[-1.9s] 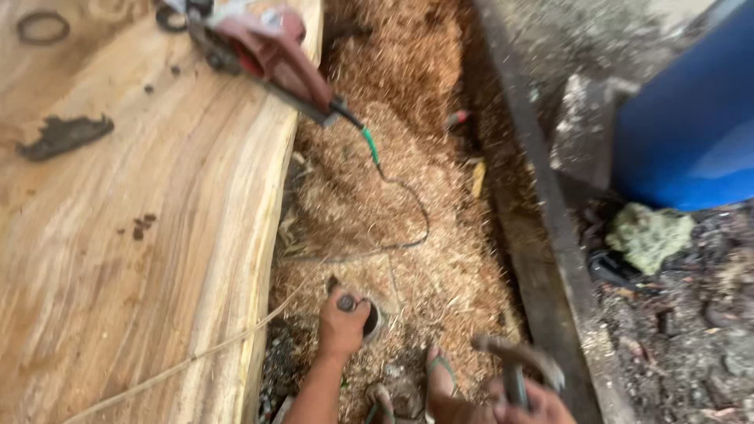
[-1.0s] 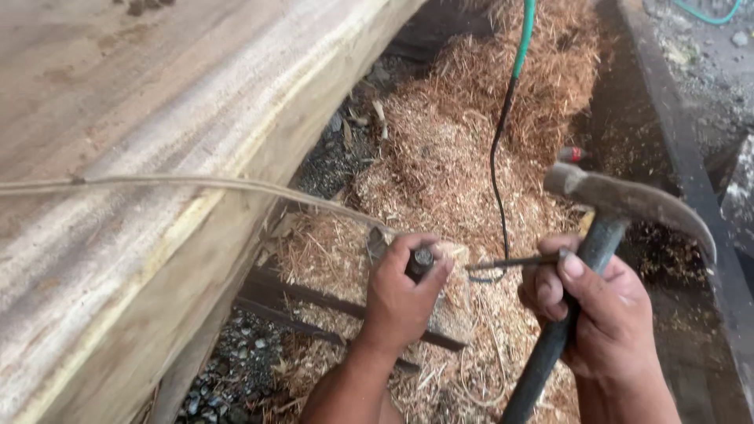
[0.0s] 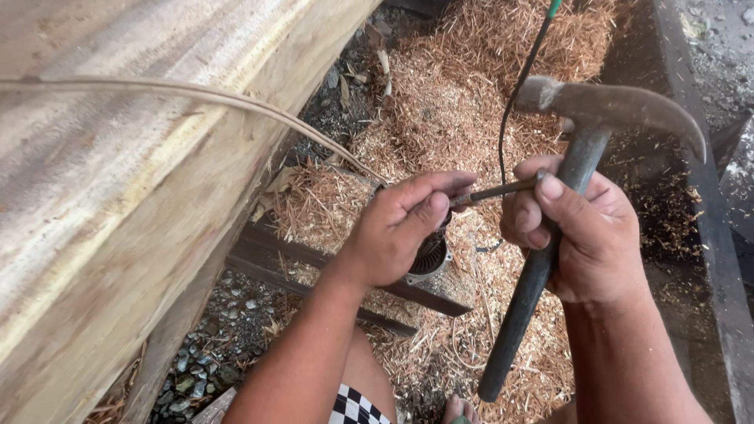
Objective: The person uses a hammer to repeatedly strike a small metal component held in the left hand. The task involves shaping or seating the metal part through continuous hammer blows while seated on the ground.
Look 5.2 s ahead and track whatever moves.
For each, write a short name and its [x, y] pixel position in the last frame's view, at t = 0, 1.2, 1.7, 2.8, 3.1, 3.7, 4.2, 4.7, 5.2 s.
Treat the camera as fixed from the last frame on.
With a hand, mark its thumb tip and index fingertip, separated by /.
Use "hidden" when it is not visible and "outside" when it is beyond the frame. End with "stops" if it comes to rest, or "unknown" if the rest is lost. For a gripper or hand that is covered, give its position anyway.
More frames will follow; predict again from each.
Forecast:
claw hammer: [583, 155] [586, 154] [588, 153] [590, 155] [632, 149] [537, 127] [538, 119] [572, 158] [564, 187]
long metal bolt used as a punch: [497, 191] [411, 168] [420, 178] [430, 182] [429, 180] [423, 183] [418, 187] stops
motor armature with fan and metal housing: [429, 241] [401, 250] [404, 251] [404, 251] [401, 250] [401, 250] [398, 253] [401, 250] [405, 247]
left hand: [449, 204]/[473, 175] [412, 189]/[421, 183] [417, 198]/[427, 190] [416, 201]/[429, 188] [416, 202]/[427, 187] [416, 200]/[428, 192] [410, 200]/[424, 190] stops
right hand: [548, 185]/[525, 171] [556, 174]/[530, 153] [559, 177]/[536, 153] [567, 180]/[532, 153] [610, 197]/[584, 179] [540, 191]/[536, 116] [558, 185]/[540, 107] [558, 185]/[544, 188] [550, 208]/[539, 191]

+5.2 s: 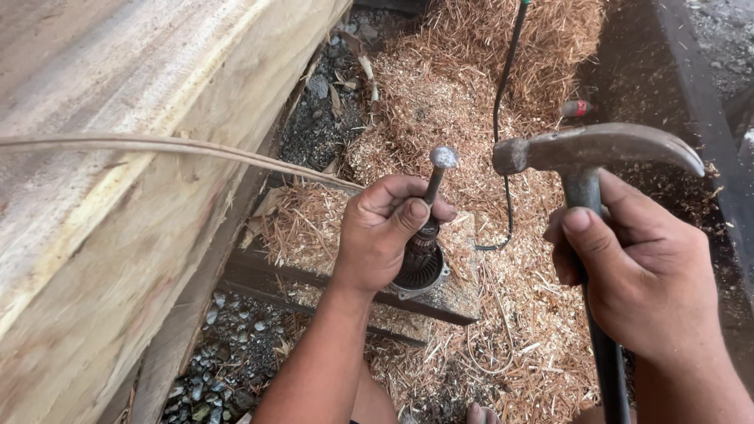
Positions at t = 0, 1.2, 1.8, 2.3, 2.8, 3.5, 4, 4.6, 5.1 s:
claw hammer: [582, 188] [584, 183] [615, 112] [569, 118] [620, 110] [597, 11] [545, 192] [501, 213] [501, 216]
long metal bolt used as a punch: [432, 188] [441, 188] [445, 189] [447, 190] [456, 193] [450, 192] [437, 193] [421, 179] [428, 182]
left hand: [427, 205]/[434, 191] [427, 208]/[435, 197] [430, 208]/[441, 197] [433, 206]/[444, 195] [438, 211]/[449, 196] [432, 210]/[441, 196] [425, 206]/[437, 197] [416, 194]/[426, 184] [421, 196]/[430, 187]
right hand: [568, 210]/[556, 195] [572, 204]/[558, 192] [619, 149]/[590, 85] [591, 166]/[586, 82] [613, 158]/[600, 64] [617, 192]/[607, 115] [503, 230]/[514, 200] [445, 234]/[474, 210] [441, 239]/[469, 216]

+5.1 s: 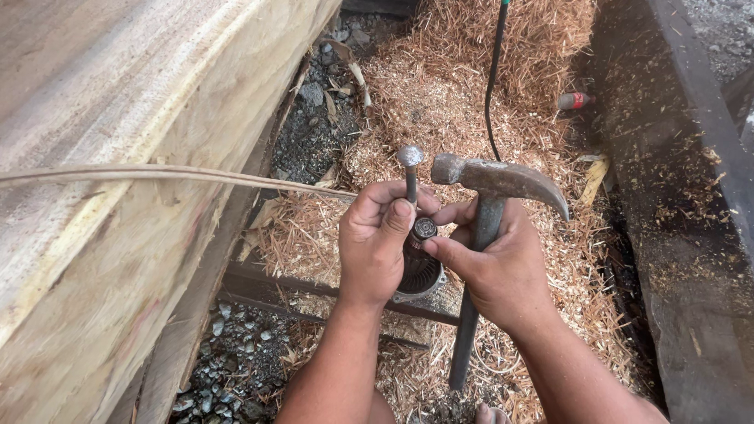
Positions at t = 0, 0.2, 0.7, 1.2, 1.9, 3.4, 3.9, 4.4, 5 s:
claw hammer: [488, 218] [490, 217] [485, 219] [490, 217] [488, 213] [485, 215] [484, 213] [484, 214] [567, 146]
long metal bolt used as a punch: [411, 188] [421, 191] [406, 172] [404, 181] [387, 211] [405, 198] [403, 193] [406, 190] [411, 196]
left hand: [405, 203]/[414, 193] [412, 207]/[423, 190] [412, 196]/[417, 181] [422, 200]/[422, 189] [403, 214]/[413, 199] [429, 213]/[424, 198] [430, 208]/[422, 199] [430, 207]/[420, 196] [439, 210]/[430, 206]
right hand: [429, 244]/[456, 220] [431, 241]/[458, 217] [427, 246]/[452, 223] [436, 240]/[464, 215] [443, 229]/[466, 217] [443, 230]/[467, 217] [439, 229]/[464, 214] [440, 228]/[464, 215] [542, 188]/[555, 202]

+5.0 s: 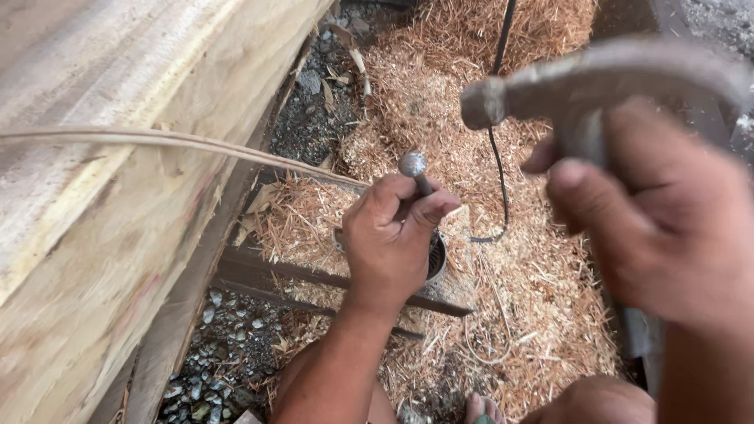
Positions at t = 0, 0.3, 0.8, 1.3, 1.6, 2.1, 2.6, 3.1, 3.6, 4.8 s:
claw hammer: [582, 139] [538, 92] [479, 97] [480, 105] [477, 79] [491, 96] [508, 91] [495, 110] outside [479, 215]
long metal bolt used as a punch: [422, 186] [420, 187] [419, 186] [417, 187] [406, 189] [421, 191] [426, 189] [430, 190] [421, 182] [403, 222]
left hand: [450, 201]/[440, 197] [449, 201]/[439, 198] [447, 202]/[438, 196] [444, 201]/[435, 194] [434, 199]/[423, 194] [451, 204]/[439, 200] [455, 201]/[441, 197] [456, 201]/[439, 195] [453, 202]/[445, 199] [416, 229]/[418, 218]
right hand: [555, 181]/[567, 196] [535, 158]/[525, 78] [507, 150]/[481, 41] [525, 165]/[479, 61] [522, 137]/[489, 30] [535, 153]/[501, 48] [549, 156]/[513, 47] [539, 169]/[493, 65] [599, 85]/[595, 17] [439, 245]/[457, 200]

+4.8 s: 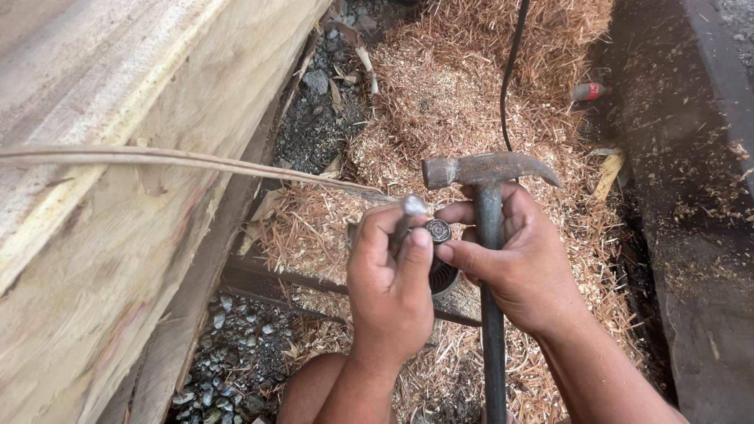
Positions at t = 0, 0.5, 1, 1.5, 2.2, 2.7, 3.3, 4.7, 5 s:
claw hammer: [489, 214] [493, 212] [498, 188] [506, 182] [501, 204] [485, 219] [483, 225] [486, 220] [493, 218]
long metal bolt used as a punch: [405, 224] [411, 223] [432, 224] [432, 214] [416, 220] [376, 195] [441, 199] [466, 189] [462, 187]
motor armature with fan and metal housing: [439, 256] [441, 254] [441, 223] [453, 224] [448, 245] [433, 243] [444, 254] [445, 250] [447, 247]
left hand: [420, 231]/[422, 219] [424, 232]/[430, 214] [450, 231]/[434, 183] [459, 214]/[442, 182] [436, 229]/[442, 213] [391, 215]/[399, 189] [455, 215]/[445, 193] [468, 210]/[458, 194] [468, 210]/[458, 194]
right hand: [446, 247]/[464, 198] [446, 239]/[471, 200] [457, 203]/[478, 182] [467, 191]/[486, 170] [466, 234]/[478, 186] [445, 252]/[460, 200] [443, 254]/[456, 205] [448, 249]/[461, 204] [467, 247]/[471, 206]

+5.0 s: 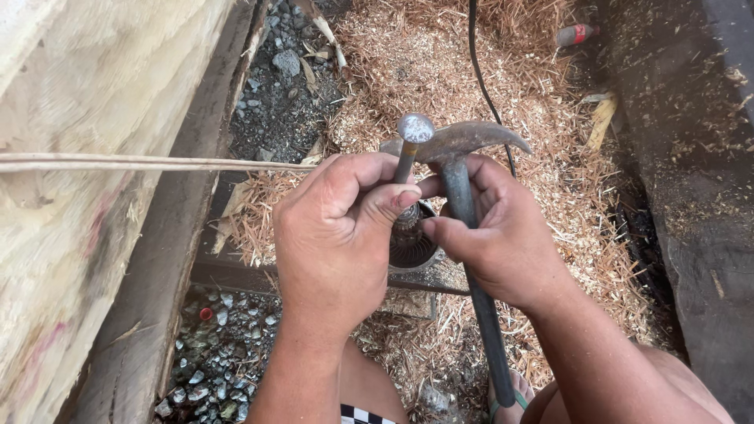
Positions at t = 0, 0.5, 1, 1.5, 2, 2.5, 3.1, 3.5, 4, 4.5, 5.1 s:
claw hammer: [459, 191] [621, 42] [559, 50] [616, 0] [621, 20] [594, 6] [542, 63] [554, 39] [512, 69] [497, 92] outside
long metal bolt used as a punch: [405, 161] [406, 156] [405, 168] [410, 162] [402, 158] [409, 170] [409, 175] [404, 180] [394, 179] [395, 187] [393, 180]
left hand: [416, 187]/[402, 170] [408, 179]/[403, 163] [410, 181]/[407, 168] [414, 183]/[407, 168] [414, 185]/[402, 173] [421, 191]/[402, 177] [419, 192]/[405, 183] [415, 195]/[402, 183] [404, 199]/[395, 195] [407, 202]/[391, 202] [399, 198]/[392, 199]
right hand: [434, 226]/[435, 181] [568, 121]/[553, 86] [556, 125]/outside [612, 76]/outside [619, 82]/outside [589, 80]/outside [566, 135]/[551, 5] [575, 122]/outside [541, 139]/[524, 29] [529, 152]/[513, 59] outside

